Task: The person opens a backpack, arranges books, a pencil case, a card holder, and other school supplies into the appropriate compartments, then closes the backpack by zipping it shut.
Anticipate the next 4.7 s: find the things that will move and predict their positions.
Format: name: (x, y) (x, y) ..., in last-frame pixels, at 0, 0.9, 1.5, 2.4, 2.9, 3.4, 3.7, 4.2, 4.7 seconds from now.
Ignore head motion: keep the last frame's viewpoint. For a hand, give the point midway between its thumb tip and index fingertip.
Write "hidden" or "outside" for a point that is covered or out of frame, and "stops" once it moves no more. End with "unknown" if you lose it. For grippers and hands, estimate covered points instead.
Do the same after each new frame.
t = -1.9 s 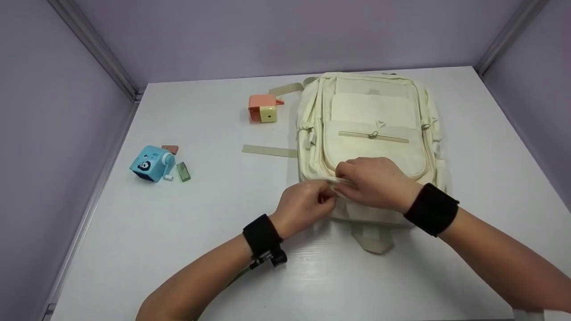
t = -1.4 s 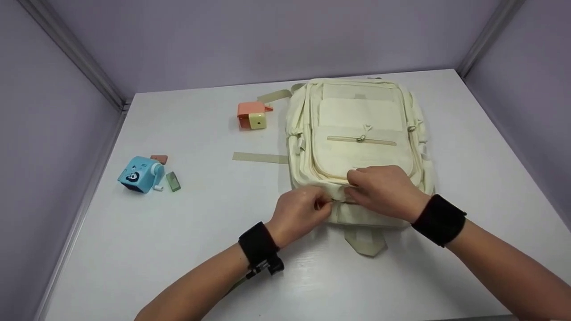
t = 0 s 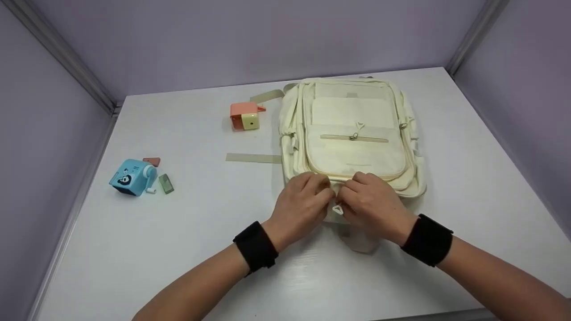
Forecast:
cream backpack: (352, 147) (352, 149) (350, 147) (352, 148) (351, 147) (345, 144) stops
left hand: (331, 194) (333, 195) (329, 188) (350, 191) (342, 188) (329, 180) (323, 180) (380, 187) (380, 178)
right hand: (343, 199) (356, 202) (368, 199) (367, 199) (386, 200) (405, 189) (409, 188) (408, 189) (410, 185)

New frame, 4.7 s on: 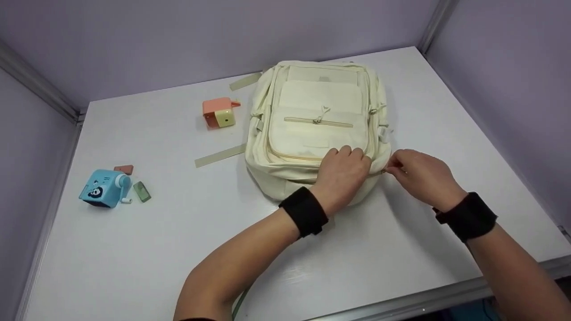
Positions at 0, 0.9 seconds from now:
right hand: (389, 170) (394, 145)

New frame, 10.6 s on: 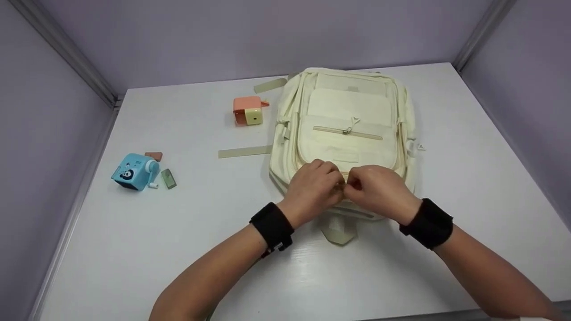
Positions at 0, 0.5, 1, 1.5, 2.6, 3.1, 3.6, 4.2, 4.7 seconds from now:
left hand: (342, 185) (337, 185) (329, 184) (300, 176) (296, 172) (290, 159) (287, 146) (287, 142) (287, 128)
right hand: (351, 188) (352, 183) (349, 186) (350, 186) (320, 176) (322, 175) (325, 176) (320, 177) (324, 172)

